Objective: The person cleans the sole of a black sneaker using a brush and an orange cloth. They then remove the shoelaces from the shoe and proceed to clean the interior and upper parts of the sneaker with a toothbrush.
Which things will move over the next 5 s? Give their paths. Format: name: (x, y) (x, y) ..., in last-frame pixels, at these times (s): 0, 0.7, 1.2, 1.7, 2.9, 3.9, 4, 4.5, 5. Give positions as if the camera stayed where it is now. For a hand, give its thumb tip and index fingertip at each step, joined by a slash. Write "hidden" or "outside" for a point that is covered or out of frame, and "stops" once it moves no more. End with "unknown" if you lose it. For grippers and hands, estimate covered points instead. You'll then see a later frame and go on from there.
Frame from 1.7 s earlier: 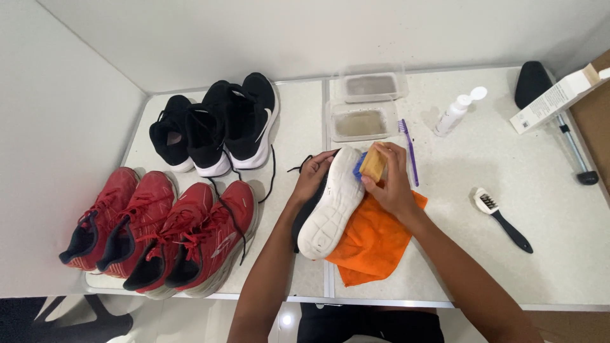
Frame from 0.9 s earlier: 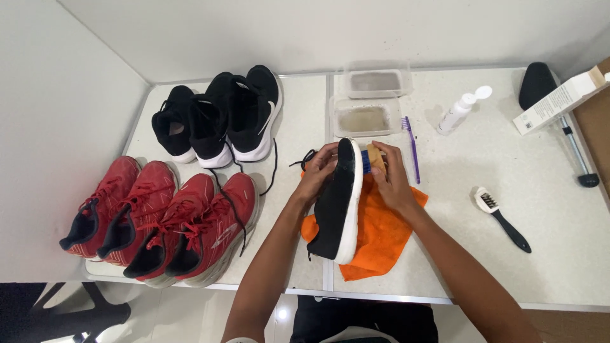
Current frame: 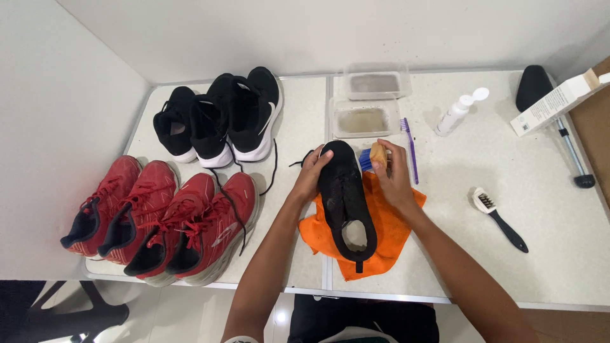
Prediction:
black sneaker with white sole: (345, 202) (353, 201) (355, 203) (361, 208) (365, 208) (353, 193) (352, 187) (348, 182) (347, 183)
wooden brush with blue bristles: (374, 157) (385, 160) (391, 167) (425, 158) (395, 169) stops
purple toothbrush: (411, 151) (411, 151) (411, 151) (411, 151) (415, 135) (414, 143) (415, 143) (419, 154) (419, 154)
black shoelace: (303, 161) (303, 161) (303, 161) (320, 165) (368, 207) (368, 207) (368, 207) (368, 207) (349, 184)
left hand: (332, 150)/(336, 144) (350, 227)/(342, 209) (347, 215)/(342, 204) (324, 166)/(323, 162) (368, 206)/(362, 190) (338, 189)/(336, 186) (334, 182)/(334, 181) (340, 188)/(339, 187) (327, 186)/(325, 186)
right hand: (375, 160)/(380, 139) (369, 162)/(385, 140) (369, 161)/(386, 141) (409, 156)/(412, 132) (401, 150)/(401, 141) (412, 147)/(408, 141) (412, 146)/(408, 141) (351, 192)/(366, 185) (368, 185)/(376, 179)

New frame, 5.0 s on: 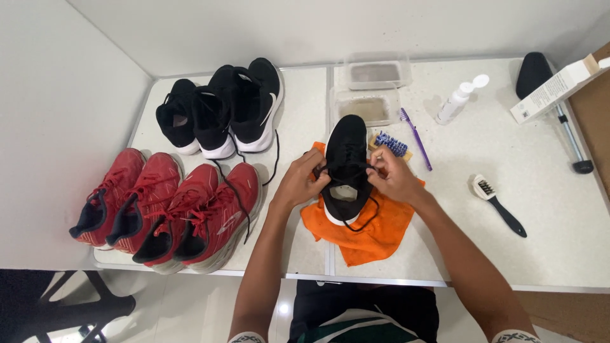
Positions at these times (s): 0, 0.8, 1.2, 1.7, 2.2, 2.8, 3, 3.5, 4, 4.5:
black shoelace: (349, 170) (344, 177) (351, 173) (360, 167) (374, 170) (376, 166) (354, 173) (391, 158) (395, 145) (393, 185)
left hand: (327, 172)/(325, 172) (330, 176)/(315, 181) (340, 183)/(328, 186) (338, 183)/(337, 179) (342, 186)/(340, 181) (344, 182)/(342, 180) (346, 185)/(344, 182) (343, 184)/(341, 181) (341, 184)/(337, 180) (338, 181)/(338, 170)
right hand: (368, 172)/(375, 165) (358, 184)/(358, 172) (353, 172)/(349, 168) (363, 171)/(362, 163) (382, 147)/(378, 148) (386, 153)/(386, 125) (355, 172)/(347, 159) (406, 132)/(406, 132) (421, 126)/(418, 130) (406, 188)/(405, 192)

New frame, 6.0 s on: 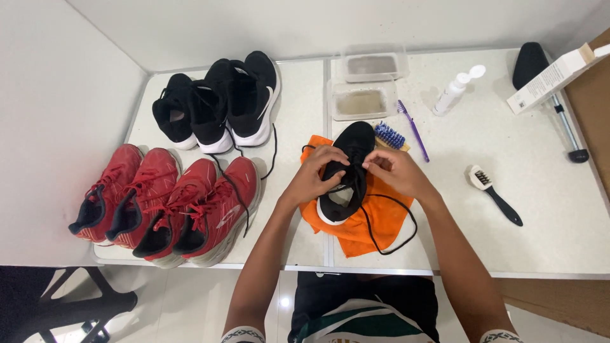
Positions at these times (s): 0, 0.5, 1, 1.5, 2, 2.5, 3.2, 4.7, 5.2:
black shoelace: (383, 197) (382, 195) (380, 194) (375, 157) (388, 153) (379, 174) (381, 180) (358, 156) (354, 156)
left hand: (344, 172)/(350, 162) (339, 170)/(351, 176) (338, 171)/(350, 176) (337, 170)/(349, 176) (333, 166)/(344, 171) (334, 168)/(342, 177) (332, 166)/(347, 156) (352, 160)/(341, 158) (356, 154)/(347, 141)
right hand: (366, 167)/(363, 166) (369, 155)/(364, 159) (375, 161)/(379, 140) (378, 150)/(367, 142) (410, 136)/(411, 134) (392, 145)/(390, 144) (378, 162)/(383, 176) (364, 174)/(358, 147) (365, 173)/(361, 143)

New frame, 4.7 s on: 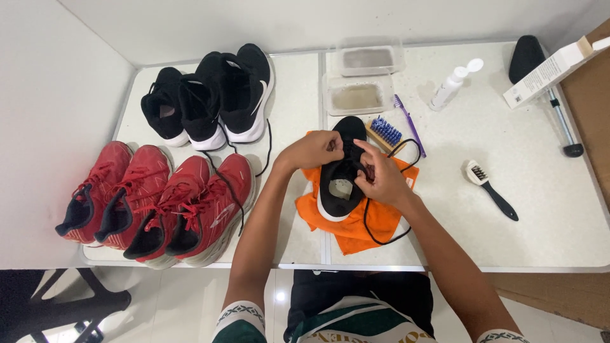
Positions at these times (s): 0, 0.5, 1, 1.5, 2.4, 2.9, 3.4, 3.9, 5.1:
black sneaker with white sole: (342, 169) (343, 167) (343, 166) (355, 163) (356, 163) (351, 160) (350, 160) (351, 160) (353, 164)
black shoelace: (355, 152) (351, 152) (351, 150) (354, 147) (337, 127) (323, 120) (299, 119) (298, 116) (357, 147)
left hand: (348, 157)/(338, 155) (353, 151)/(344, 137) (352, 144)/(345, 133) (352, 160)/(356, 126) (342, 133)/(342, 118) (334, 102)/(328, 90) (282, 71)/(298, 91) (266, 64)/(283, 74) (358, 162)/(363, 151)
right hand: (361, 171)/(355, 144) (362, 170)/(358, 139) (362, 171)/(360, 141) (376, 163)/(382, 136) (375, 166)/(382, 138) (373, 168)/(378, 142) (372, 165)/(378, 140) (373, 165)/(378, 141) (373, 162)/(373, 139)

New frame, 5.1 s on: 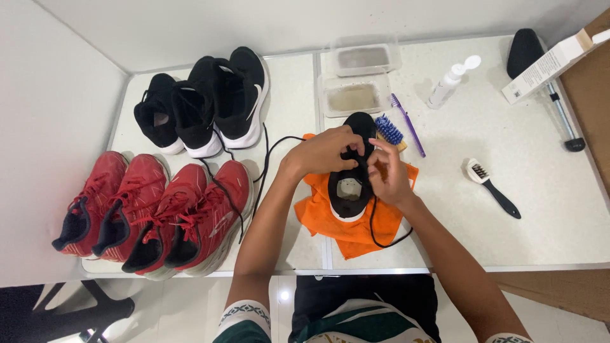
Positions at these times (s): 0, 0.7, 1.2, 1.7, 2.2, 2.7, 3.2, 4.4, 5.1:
black shoelace: (355, 151) (363, 156) (364, 155) (365, 154) (369, 151) (370, 150) (379, 148) (389, 142) (374, 142)
left hand: (356, 166)/(361, 154) (359, 166)/(348, 165) (363, 167)/(356, 165) (361, 170)/(358, 166) (363, 172)/(358, 168) (363, 172)/(358, 168) (362, 171)/(355, 167) (359, 168)/(352, 165) (357, 166)/(350, 164)
right hand: (372, 165)/(371, 141) (367, 157)/(365, 150) (365, 155)/(364, 152) (367, 155)/(365, 157) (371, 150)/(371, 155) (373, 146)/(370, 147) (383, 140)/(384, 128) (409, 129)/(408, 132) (381, 146)/(371, 135)

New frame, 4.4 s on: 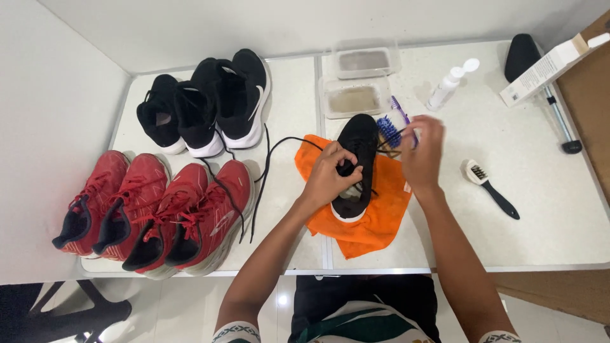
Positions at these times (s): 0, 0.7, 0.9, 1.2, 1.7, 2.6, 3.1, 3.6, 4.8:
black shoelace: (389, 144) (375, 143) (374, 147) (383, 148) (357, 146) (357, 146) (357, 146) (357, 146) (405, 142)
left hand: (360, 169)/(353, 166) (358, 167)/(350, 165) (357, 168)/(350, 166) (359, 168)/(351, 166) (349, 160)/(345, 159) (334, 164)/(327, 165) (346, 165)/(336, 164) (331, 162)/(321, 162) (337, 161)/(328, 169)
right hand: (409, 132)/(408, 134) (382, 148)/(372, 137) (376, 147)/(376, 146) (384, 145)/(379, 132) (367, 154)/(373, 159) (380, 163)/(383, 152) (371, 167)/(369, 156) (378, 167)/(378, 154) (483, 138)/(460, 144)

